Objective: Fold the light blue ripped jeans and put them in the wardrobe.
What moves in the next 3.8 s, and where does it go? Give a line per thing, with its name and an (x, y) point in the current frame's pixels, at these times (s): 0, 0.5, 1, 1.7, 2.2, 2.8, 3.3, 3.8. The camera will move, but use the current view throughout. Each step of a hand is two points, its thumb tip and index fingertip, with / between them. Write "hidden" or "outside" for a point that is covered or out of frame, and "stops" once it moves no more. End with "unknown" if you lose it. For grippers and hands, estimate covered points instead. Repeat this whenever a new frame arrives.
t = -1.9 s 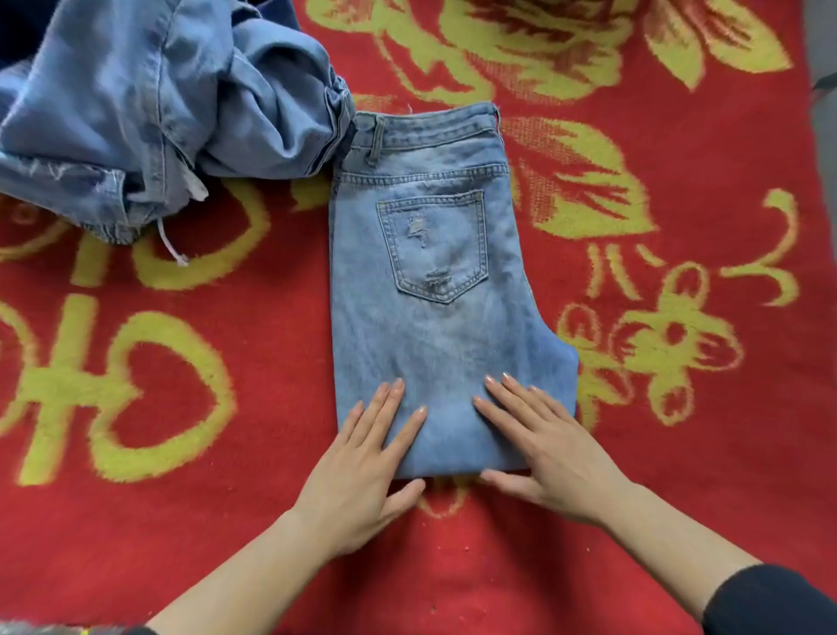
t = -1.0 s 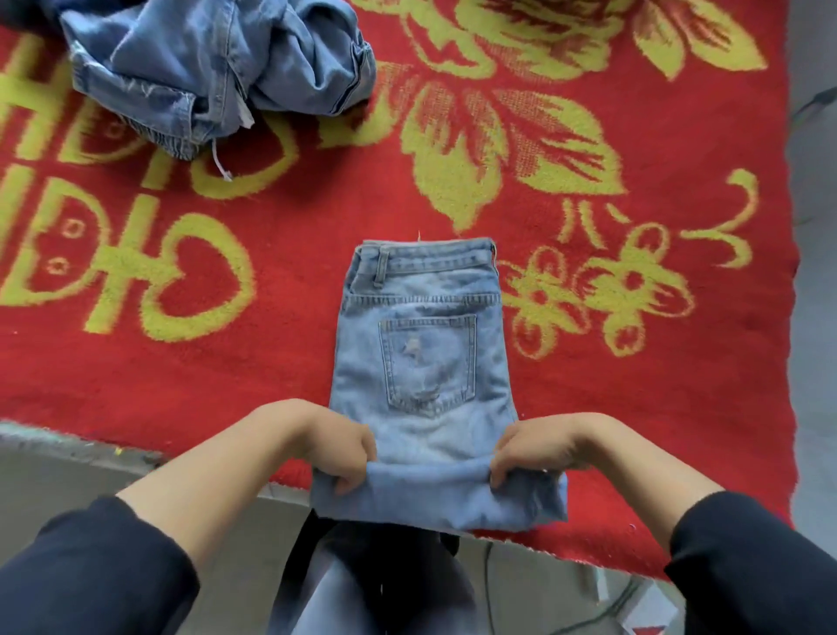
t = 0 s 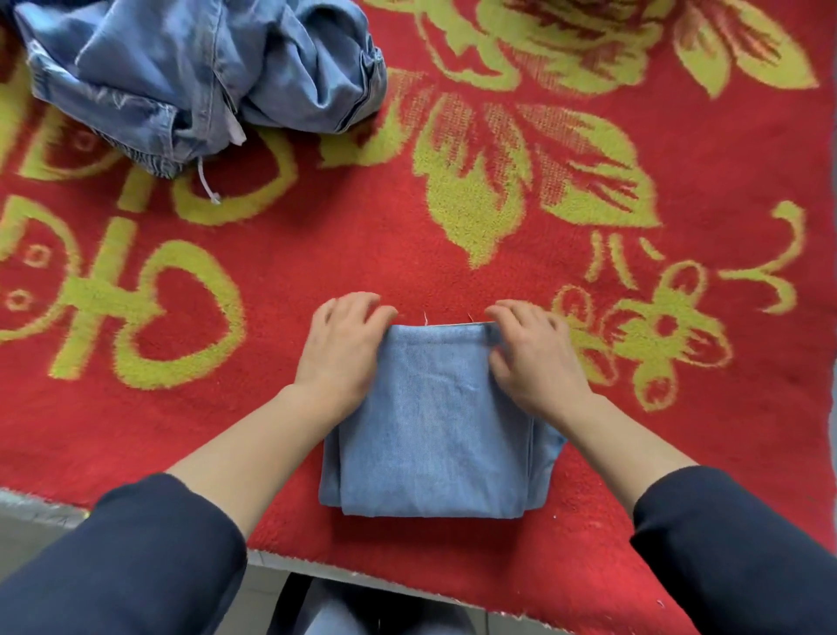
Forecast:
light blue ripped jeans: (438, 422) (433, 461) hidden hidden hidden outside outside outside
left hand: (368, 337)/(392, 305) (398, 382)/(385, 366) outside unknown
right hand: (491, 348)/(487, 314) (479, 380)/(474, 369) outside unknown

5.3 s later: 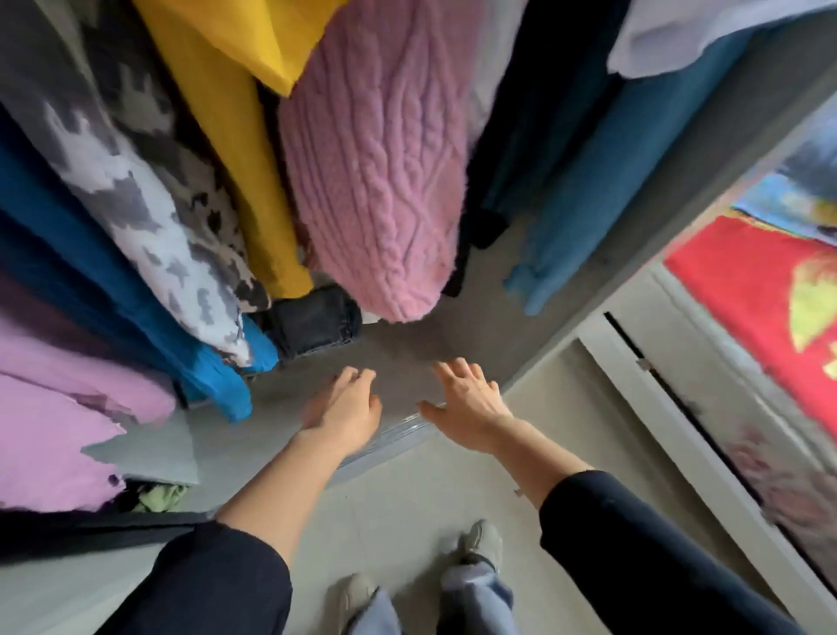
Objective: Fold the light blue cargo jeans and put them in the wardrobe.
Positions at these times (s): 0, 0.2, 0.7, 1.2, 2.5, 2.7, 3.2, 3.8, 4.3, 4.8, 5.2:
left hand: (374, 388)/(373, 370) (461, 383)/(459, 361) outside outside outside outside outside outside outside outside outside
right hand: (418, 397)/(429, 356) (522, 410)/(532, 360) outside outside outside outside outside outside outside outside outside

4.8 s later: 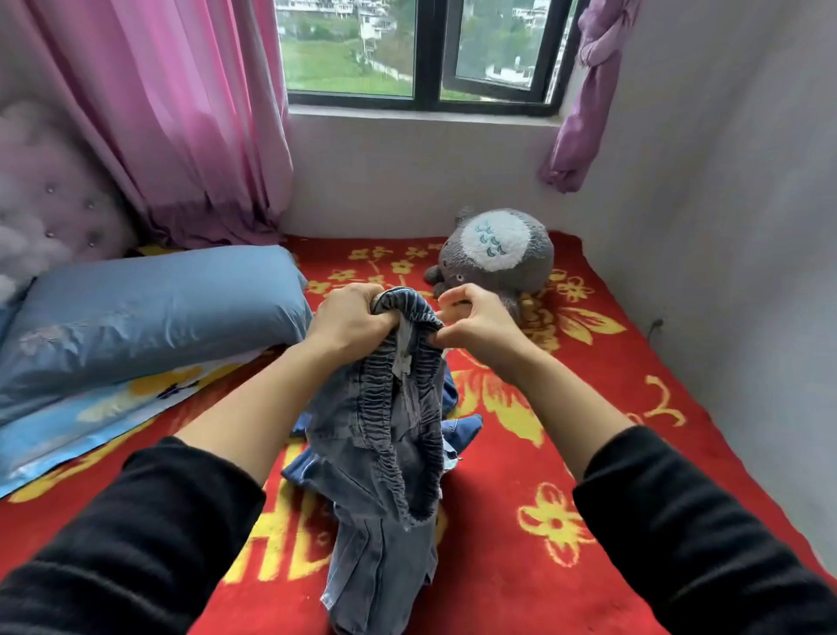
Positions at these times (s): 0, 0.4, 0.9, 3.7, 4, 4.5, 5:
light blue cargo jeans: (382, 452) (387, 450) (476, 334) (764, 359) (754, 481) (663, 505) (634, 519)
left hand: (395, 312)/(381, 322) (398, 277)/(390, 290) (327, 211)/(312, 178) (603, 374)/(611, 354) (620, 607)/(640, 585) outside outside
right hand: (433, 348)/(435, 309) (415, 463)/(413, 474) (610, 46)/(603, 57) (808, 361)/(785, 356) outside/(821, 549) outside outside

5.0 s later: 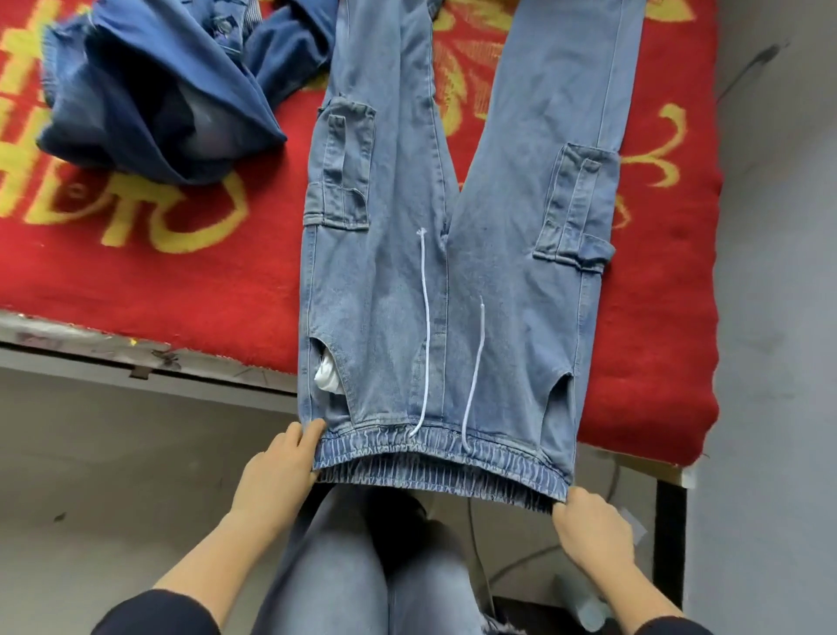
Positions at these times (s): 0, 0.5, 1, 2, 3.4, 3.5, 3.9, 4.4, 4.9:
light blue cargo jeans: (451, 255) (449, 243) (449, 242) (424, 173) (401, 110) (402, 130) (428, 169) (466, 197) (467, 229)
left hand: (317, 466)/(318, 420) (330, 353)/(324, 379) (313, 367)/(302, 375) (353, 68)/(340, 80) outside outside (395, 78)/(392, 45) (514, 249)/(508, 218) (592, 396)/(542, 362)
right hand: (564, 504)/(564, 512) (434, 342)/(462, 346) (463, 352)/(466, 353) (410, 51)/(431, 61) outside outside (444, 70)/(458, 38) (571, 212)/(592, 195) (574, 301)/(586, 295)

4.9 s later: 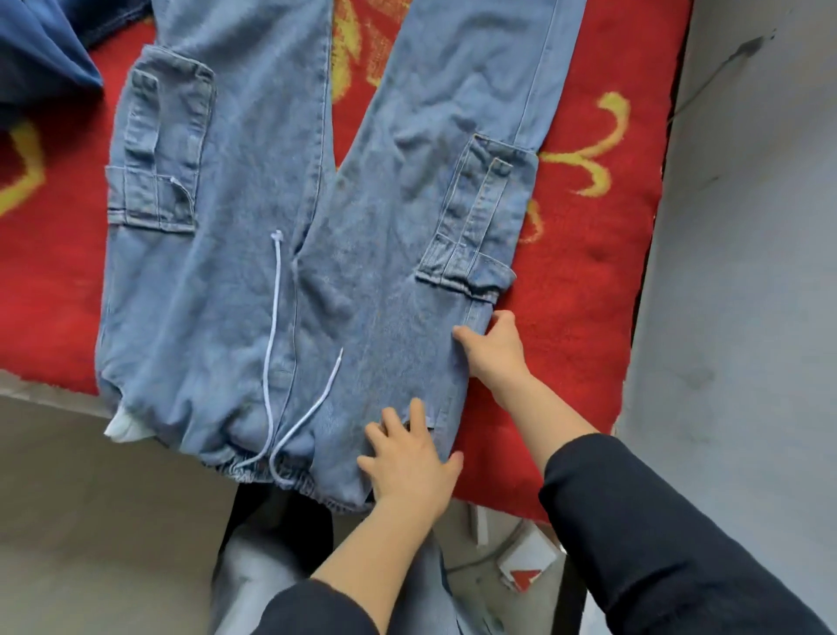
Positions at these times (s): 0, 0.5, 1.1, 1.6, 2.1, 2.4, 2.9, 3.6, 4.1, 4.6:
light blue cargo jeans: (320, 229) (286, 237) (181, 202) (161, 220) (174, 232) (164, 237) (80, 254) (199, 216) (220, 167) (220, 73)
left hand: (461, 447)/(413, 398) (309, 453)/(345, 424) (124, 429)/(154, 448) (148, 486)/(169, 486) (147, 466)/(162, 455) (105, 512)/(77, 511) (22, 467)/(84, 457) (75, 480)/(86, 468) (164, 194)/(115, 130) (190, 83)/(193, 72)
right hand: (455, 330)/(476, 321) (427, 278)/(430, 277) (197, 374)/(198, 384) (253, 461)/(249, 464) (291, 470)/(282, 446) (308, 467)/(295, 432) (53, 578)/(31, 549) (183, 336)/(182, 313) (354, 140)/(367, 153) outside

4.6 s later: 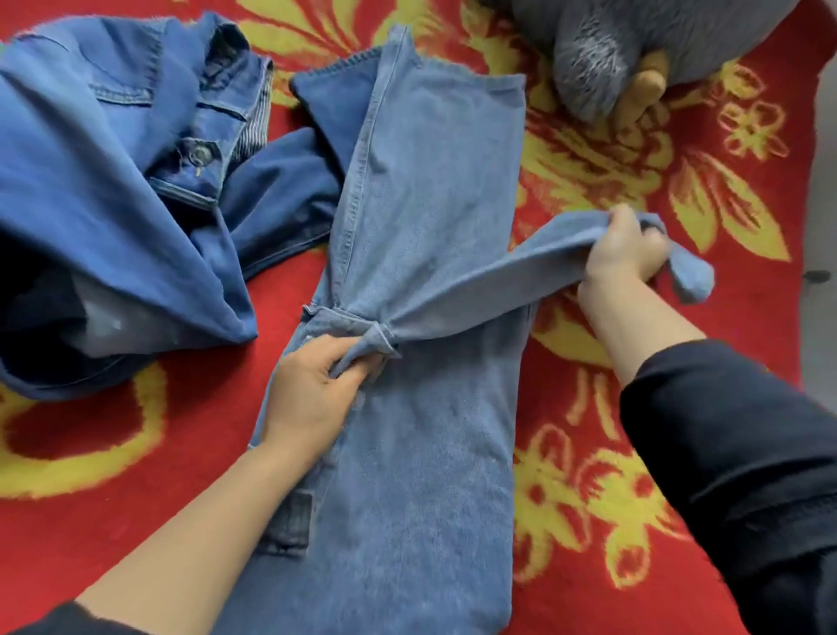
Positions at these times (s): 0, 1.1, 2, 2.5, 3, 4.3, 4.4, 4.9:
light blue cargo jeans: (418, 367) (381, 414) outside outside outside (392, 411) stops
left hand: (372, 359)/(380, 349) (289, 435)/(276, 422) outside outside outside (347, 522)/(371, 456) (328, 575)/(351, 504) (263, 601)/(348, 508)
right hand: (611, 213)/(609, 222) (408, 433)/(425, 384) outside outside outside (411, 534)/(430, 463) (413, 591)/(432, 513) outside/(421, 563)

